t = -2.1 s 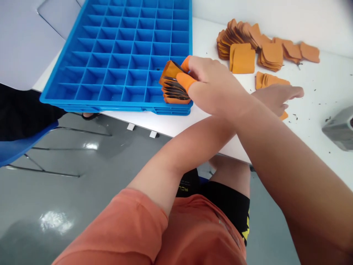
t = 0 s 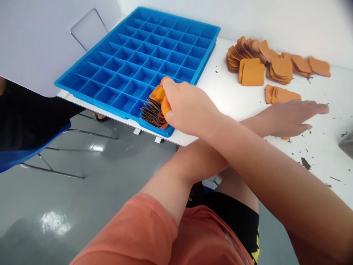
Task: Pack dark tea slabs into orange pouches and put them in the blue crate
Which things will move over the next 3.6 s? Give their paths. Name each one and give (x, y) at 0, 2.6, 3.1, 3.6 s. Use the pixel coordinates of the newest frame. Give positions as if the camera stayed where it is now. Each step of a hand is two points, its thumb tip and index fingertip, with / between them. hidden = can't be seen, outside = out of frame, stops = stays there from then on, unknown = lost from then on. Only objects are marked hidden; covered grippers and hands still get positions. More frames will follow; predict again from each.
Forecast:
orange pouch: (158, 94) hidden hidden (155, 104)
left hand: (303, 122)/(321, 112) (161, 141)/(139, 109) stops

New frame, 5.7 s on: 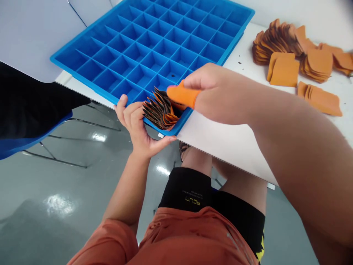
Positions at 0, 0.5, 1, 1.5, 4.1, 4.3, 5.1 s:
orange pouch: (176, 103) (170, 101) (182, 73) stops
orange pouch: hidden hidden hidden hidden (280, 79) (290, 72) outside
left hand: (178, 142)/(148, 105) (178, 141)/(147, 103) (178, 140)/(147, 101) (190, 118)/(148, 77) (279, 95)/(276, 81) (282, 86)/(283, 71) outside
right hand: (184, 106)/(189, 111) (185, 104)/(189, 111) (236, 100)/(220, 108) outside unknown

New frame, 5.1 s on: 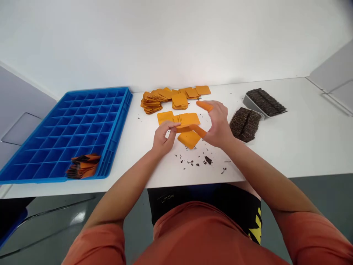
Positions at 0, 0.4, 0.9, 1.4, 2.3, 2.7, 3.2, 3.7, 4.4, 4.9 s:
orange pouch: (184, 128) (186, 132) (182, 130) (185, 127) (189, 120) (188, 119) (188, 127) (189, 129) (191, 130) (194, 134)
left hand: (175, 127)/(179, 124) (178, 131)/(181, 131) (179, 128)/(178, 128) (181, 130)/(177, 131) (185, 129)/(182, 126) (181, 119)/(180, 122) (189, 130)/(186, 125) (186, 128)/(188, 130) (202, 136)/(194, 126) (201, 134)/(199, 129)
right hand: (193, 125)/(198, 107) (191, 132)/(193, 132) (191, 133)/(190, 129) (196, 127)/(195, 126) (199, 119)/(200, 121) (190, 128)/(193, 127) (193, 126)/(196, 126) (192, 130)/(193, 130) (195, 130)/(200, 137) (193, 138)/(192, 129)

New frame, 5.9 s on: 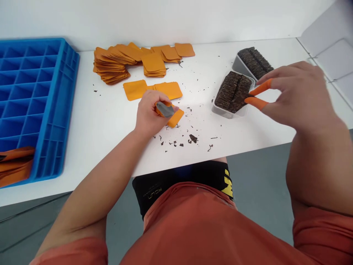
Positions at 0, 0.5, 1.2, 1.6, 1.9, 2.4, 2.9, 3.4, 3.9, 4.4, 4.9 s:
orange pouch: (163, 110) (169, 112) (169, 111) (158, 105) (153, 102) (163, 102) (164, 100) (149, 99) (158, 97) (159, 99) (152, 100)
dark tea slab: hidden (240, 104) (220, 74) (171, 105) (170, 106) (176, 105) (175, 104) (158, 100) (166, 93) hidden hidden
left hand: (180, 109)/(170, 107) (180, 112)/(173, 108) (181, 114)/(173, 108) (174, 101)/(161, 98) (176, 104)/(152, 89) (179, 109)/(164, 90) (176, 104)/(163, 96) (160, 100)/(146, 91) (167, 104)/(154, 90) (166, 108)/(156, 94) (162, 102)/(146, 98)
right hand: (242, 101)/(251, 95) (248, 104)/(254, 97) (226, 85)/(236, 85) (177, 110)/(183, 115) (174, 114)/(181, 120) (176, 111)/(183, 114) (174, 110)/(175, 112) (155, 108)/(157, 103) (165, 99)/(170, 99) (163, 104)/(170, 98) (152, 108)/(155, 102)

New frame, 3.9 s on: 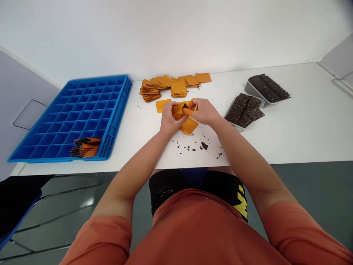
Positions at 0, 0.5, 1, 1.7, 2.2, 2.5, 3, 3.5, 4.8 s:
orange pouch: (180, 110) (181, 112) (176, 112) (176, 112) (178, 110) (179, 112) (175, 114) (180, 115) (90, 146)
left hand: (186, 115)/(178, 105) (185, 119)/(178, 108) (182, 114)/(172, 110) (185, 115)/(174, 110) (186, 118)/(176, 108) (187, 117)/(178, 111) (182, 114)/(176, 114) (181, 116)/(183, 112) (105, 144)/(103, 144)
right hand: (185, 112)/(189, 111) (183, 115)/(189, 111) (175, 118)/(178, 113) (178, 115)/(179, 117) (180, 110)/(181, 115) (181, 110)/(184, 114) (182, 116)/(185, 115) (183, 117)/(188, 118) (176, 120)/(174, 114)

